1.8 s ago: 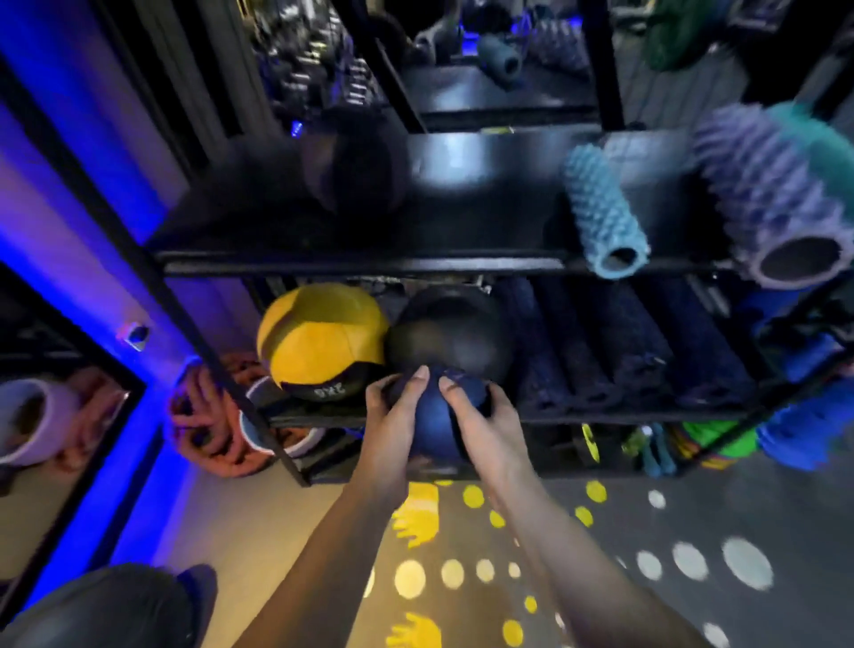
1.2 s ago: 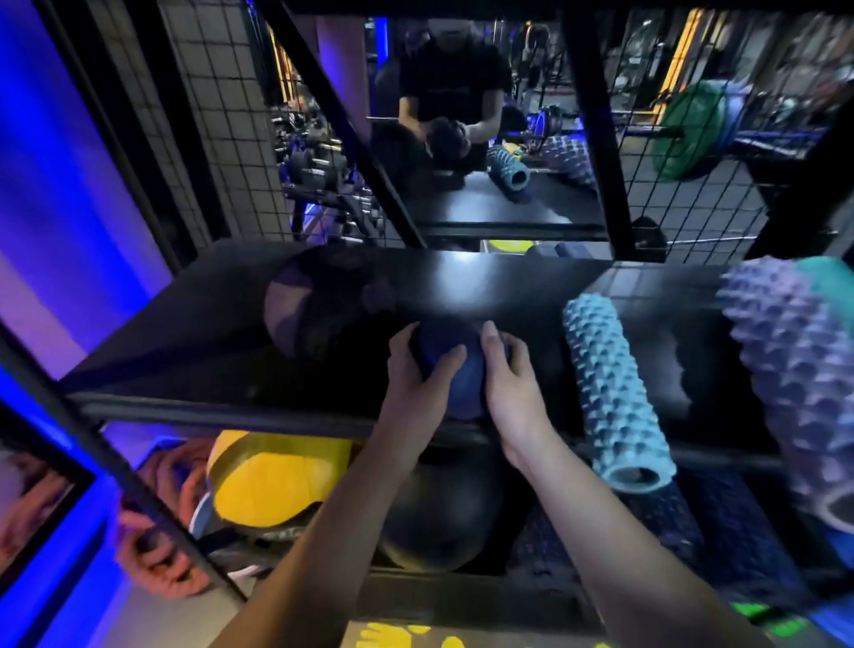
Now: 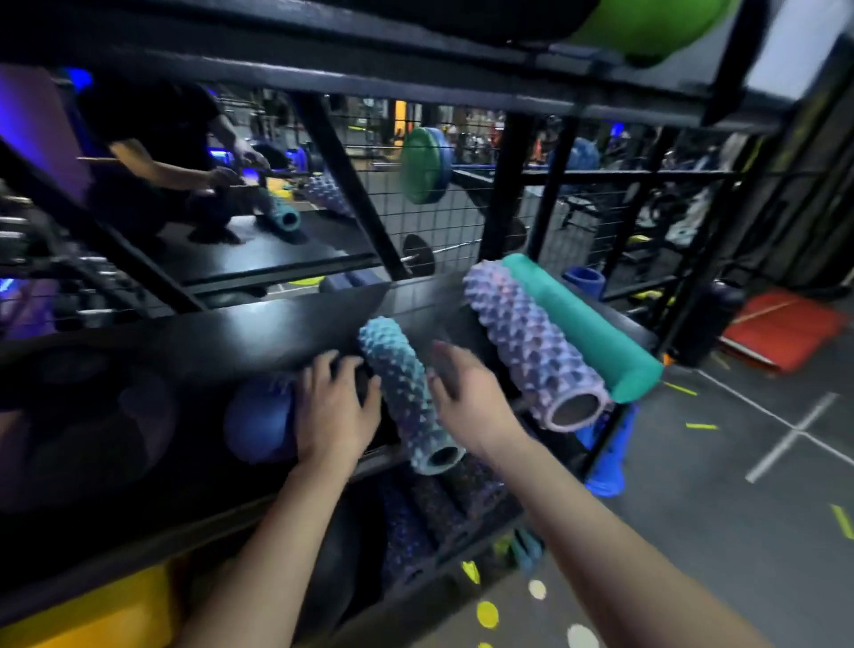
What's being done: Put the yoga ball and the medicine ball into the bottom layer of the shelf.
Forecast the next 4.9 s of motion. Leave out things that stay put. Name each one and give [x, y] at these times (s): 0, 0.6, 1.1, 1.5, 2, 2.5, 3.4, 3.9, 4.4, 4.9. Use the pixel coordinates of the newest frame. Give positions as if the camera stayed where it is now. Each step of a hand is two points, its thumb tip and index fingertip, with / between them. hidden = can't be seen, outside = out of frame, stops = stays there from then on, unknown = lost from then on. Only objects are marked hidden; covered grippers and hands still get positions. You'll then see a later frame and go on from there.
small light-blue spiky foam roller: [407, 394] [432, 386] [421, 393] [433, 377] [453, 357] [447, 360] [461, 355] [595, 271] [618, 276] [596, 310]
purple spiky foam roller: [534, 345] [525, 348] [486, 327] [460, 330] [482, 326] stops
smooth green foam roller: [584, 327] [584, 327] [584, 327] [584, 327] [584, 327] [587, 325] [625, 289] stops
left hand: [371, 382]/[355, 370] [466, 410]/[451, 368] [459, 398]/[429, 359] [464, 385]/[439, 350] [481, 367]/[460, 332] [468, 364]/[448, 330] [478, 362]/[452, 326] [586, 260]/[554, 239] [561, 334]/[531, 311] [542, 334]/[531, 314]
right hand: [431, 379]/[436, 355] [540, 390]/[564, 344] [523, 358]/[520, 319] [515, 370]/[506, 320] [523, 357]/[527, 311] [566, 345]/[582, 304] [584, 270]/[581, 283] [612, 276]/[576, 284] [608, 296]/[605, 266] [586, 320]/[585, 298]

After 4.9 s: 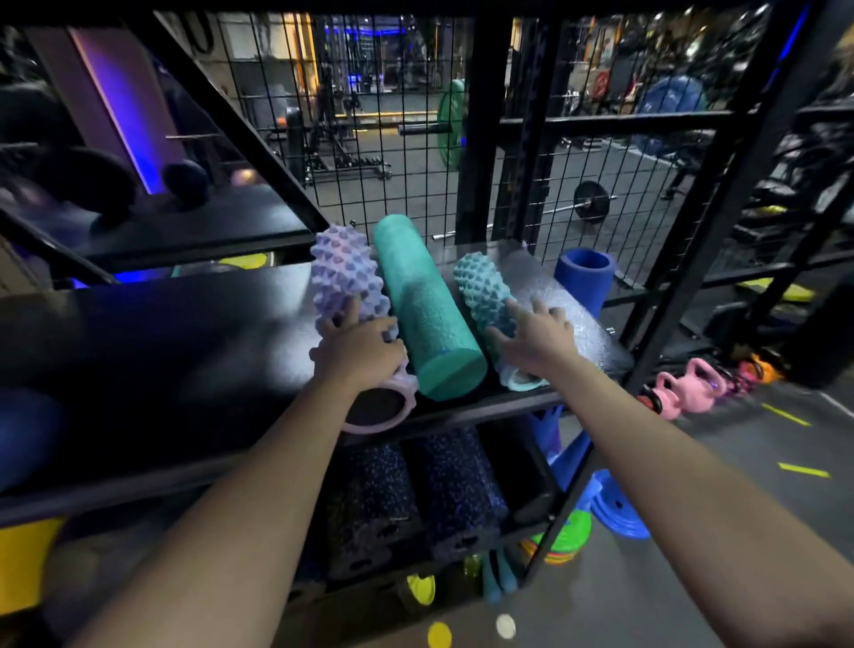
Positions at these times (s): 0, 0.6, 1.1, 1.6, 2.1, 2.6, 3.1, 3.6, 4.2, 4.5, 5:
small blue yoga ball: [24, 438] [24, 438] [24, 438] [24, 438] [24, 438] [24, 438] [24, 438] [26, 419] [29, 423] outside outside
small light-blue spiky foam roller: [499, 318] [499, 321] [499, 321] [499, 321] [485, 317] [483, 319] [447, 331] hidden hidden hidden hidden
purple spiky foam roller: [360, 327] [359, 327] [351, 328] [359, 325] [363, 324] [365, 325] [350, 294] stops
smooth green foam roller: [427, 307] [423, 308] [414, 311] [420, 318] [311, 244] stops
left hand: [392, 348]/[397, 317] [388, 348]/[396, 319] [378, 340]/[378, 317] [386, 341]/[388, 319] [394, 349]/[398, 323] [407, 347]/[406, 316] [33, 412]/[55, 373] outside outside outside outside
right hand: [488, 331]/[504, 298] [434, 394]/[434, 319] [406, 413]/[425, 355] [432, 404]/[452, 327] [495, 367]/[514, 327] [503, 327]/[510, 315] [157, 351]/[176, 338] outside outside outside outside

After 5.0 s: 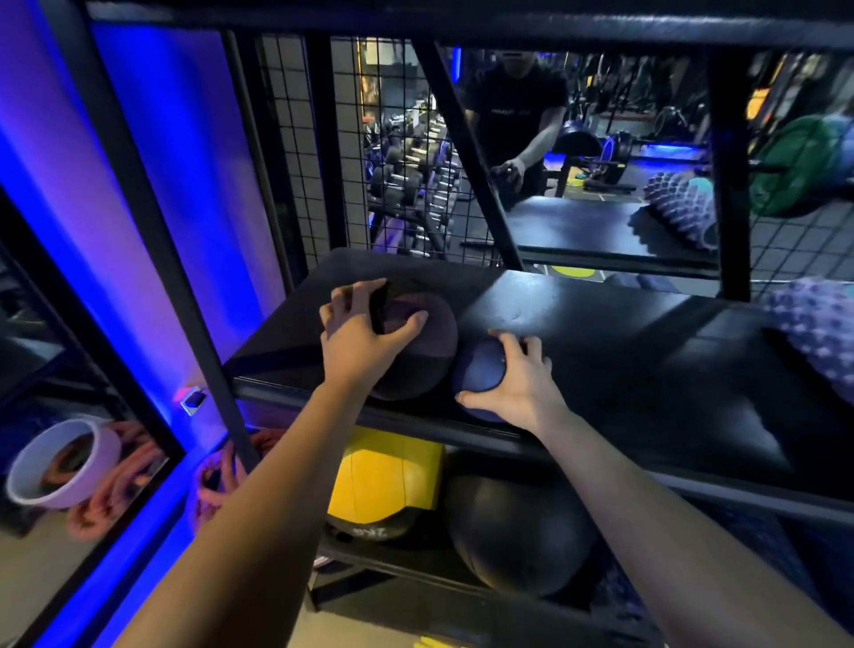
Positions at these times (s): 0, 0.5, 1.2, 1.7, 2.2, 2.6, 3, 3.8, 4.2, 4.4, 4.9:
small blue yoga ball: [490, 378] [492, 383] [490, 388] [496, 387] [499, 372] [495, 350] [497, 365] [502, 368] [502, 368] [502, 368] hidden
black and purple medicine ball: [399, 341] [395, 338] [413, 326] [413, 326] [411, 318] [406, 317] [406, 322] [409, 324] [409, 324] [409, 324] hidden
yellow and black 2KG medicine ball: [382, 484] [382, 484] [382, 484] [382, 484] [382, 484] [382, 484] [382, 484] [382, 484] [382, 484] [382, 484] [368, 463]
left hand: [420, 315]/[383, 281] [428, 296]/[401, 262] [407, 376]/[404, 346] [397, 387]/[382, 344] [434, 344]/[435, 286] [424, 344]/[420, 286] [425, 348]/[425, 292] [365, 461]/[355, 439] [311, 572]/[307, 550] [306, 543]/[302, 532] [310, 484]/[317, 494]
right hand: [456, 403]/[489, 336] [476, 366]/[512, 325] [506, 372]/[506, 377] [465, 421]/[521, 337] [466, 400]/[517, 344] [460, 373]/[511, 318] [465, 399]/[515, 322] [491, 442]/[503, 459] [412, 586]/[420, 553] [402, 553]/[418, 534] [403, 466]/[429, 460]

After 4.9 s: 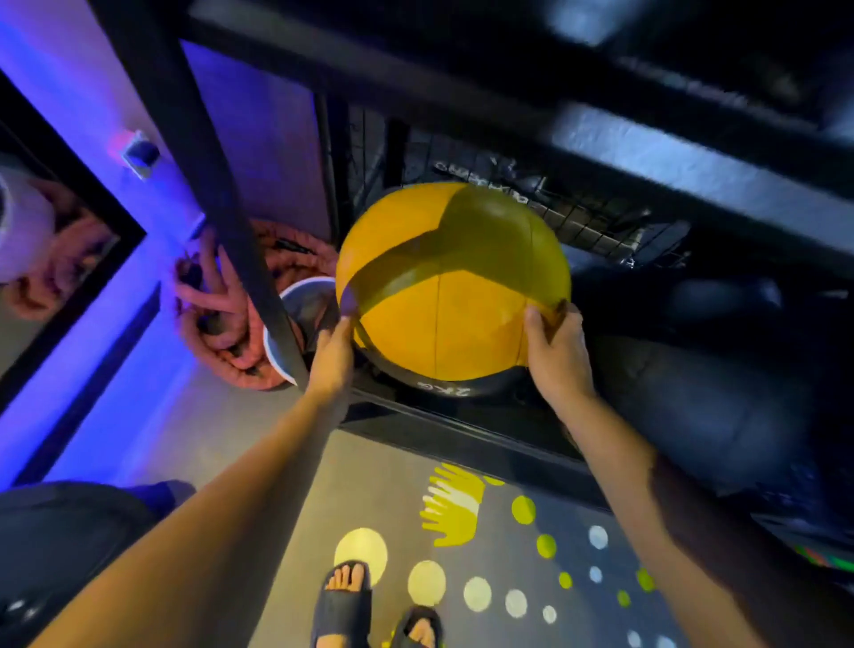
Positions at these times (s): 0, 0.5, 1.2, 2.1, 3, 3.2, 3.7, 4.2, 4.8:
yellow and black 2KG medicine ball: [452, 289] [453, 279] [436, 279] [439, 284] [455, 297] stops
black 3KG Mountsea medicine ball: [701, 394] [701, 394] [701, 394] [701, 394] [701, 394] [699, 390] [698, 349] [713, 367] [687, 328]
left hand: [355, 308]/[360, 323] [349, 241]/[350, 257] [387, 280]/[335, 269] [383, 303]/[334, 282] [619, 429]/[603, 393] [668, 412]/[601, 362] [670, 337]/[607, 313] [695, 390]/[618, 357] [674, 345]/[591, 327]
right hand: [529, 304]/[559, 299] [540, 284]/[558, 293] [493, 261]/[530, 248] [484, 311]/[545, 286] [752, 450]/[819, 432] [747, 455]/[817, 429] [828, 352]/[820, 353] outside/[830, 374] [845, 362]/[792, 364]

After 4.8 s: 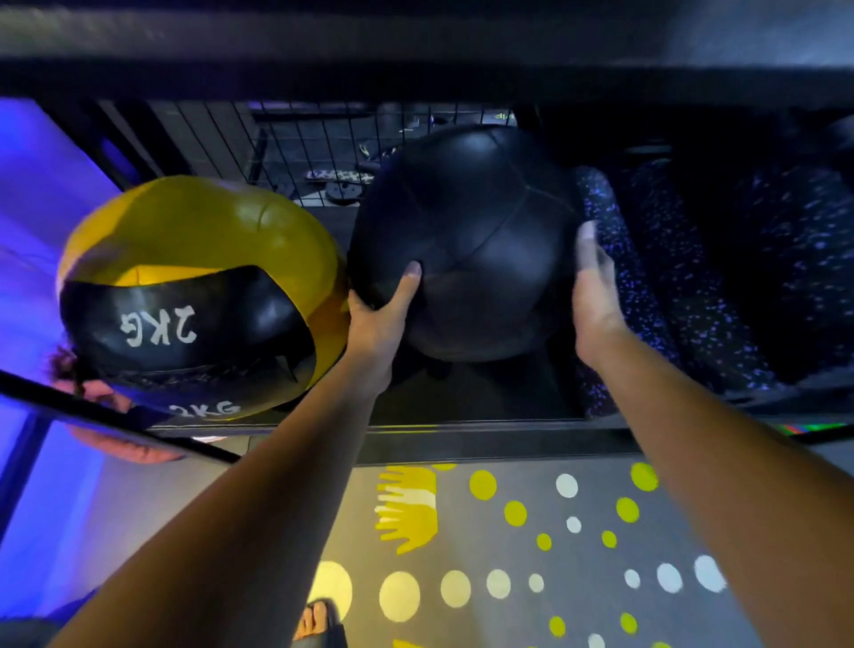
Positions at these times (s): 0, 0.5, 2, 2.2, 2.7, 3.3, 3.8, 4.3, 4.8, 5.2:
black 3KG Mountsea medicine ball: [467, 243] [482, 261] [480, 245] [480, 246] [464, 237] [463, 280] [479, 291] stops
left hand: [419, 265]/[370, 278] [384, 268]/[377, 271] [357, 272]/[354, 259] [352, 275]/[343, 276] [351, 307]/[354, 301] [352, 355]/[357, 347] [363, 376]/[376, 370] [366, 387]/[359, 377] [287, 468]/[292, 459] [483, 476]/[470, 493]
right hand: [589, 218]/[589, 242] [642, 269]/[591, 279] [475, 397]/[495, 390] [486, 379]/[489, 379] [566, 309]/[557, 326] [591, 341]/[582, 356] [612, 363]/[598, 377] [597, 388]/[592, 385] [485, 458]/[479, 457] [599, 469]/[591, 467]

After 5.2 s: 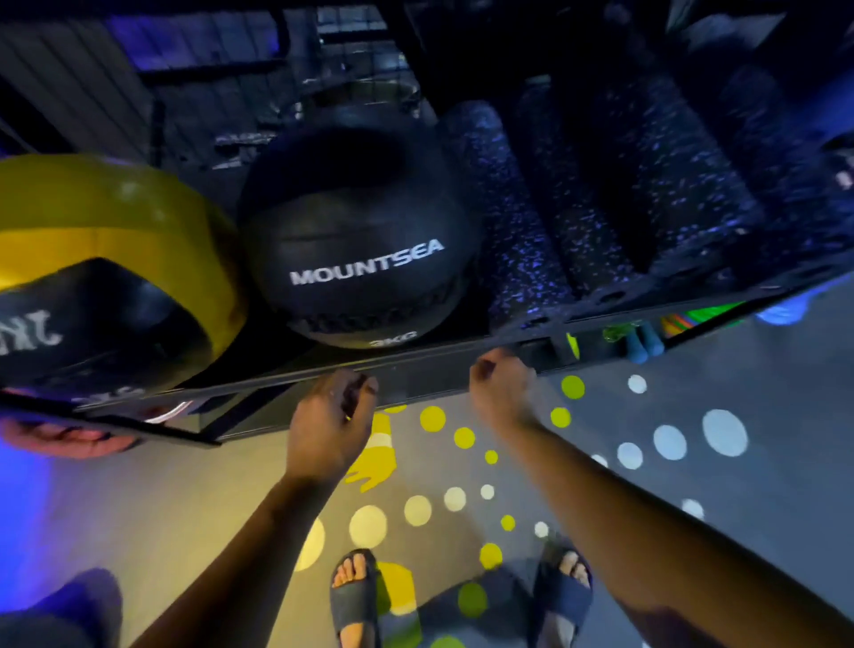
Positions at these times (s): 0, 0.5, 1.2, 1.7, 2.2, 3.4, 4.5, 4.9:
thick black blue-speckled foam roller: [667, 167] [667, 167] [667, 167] [667, 167] [667, 167] [587, 172] [571, 172] [566, 170]
thick black blue-speckled foam roller: [781, 154] [781, 154] [781, 154] [781, 154] [781, 154] [788, 156] [684, 157] [671, 159]
thin black speckled foam roller: [571, 200] [571, 200] [579, 243] [579, 239] [589, 237] [704, 291] stops
left hand: [372, 381]/[365, 398] [580, 327]/[565, 280] [515, 320]/[555, 255] [518, 324]/[551, 256] [513, 329]/[551, 258] [641, 272]/[648, 197] [736, 267]/[719, 175] [716, 256]/[723, 172]
right hand: [482, 365]/[479, 366] [704, 377]/[696, 379] [607, 264]/[590, 283] [600, 282]/[590, 291] [603, 281]/[587, 303] [835, 228]/[793, 253] [747, 269]/[714, 287] [722, 232]/[694, 248]

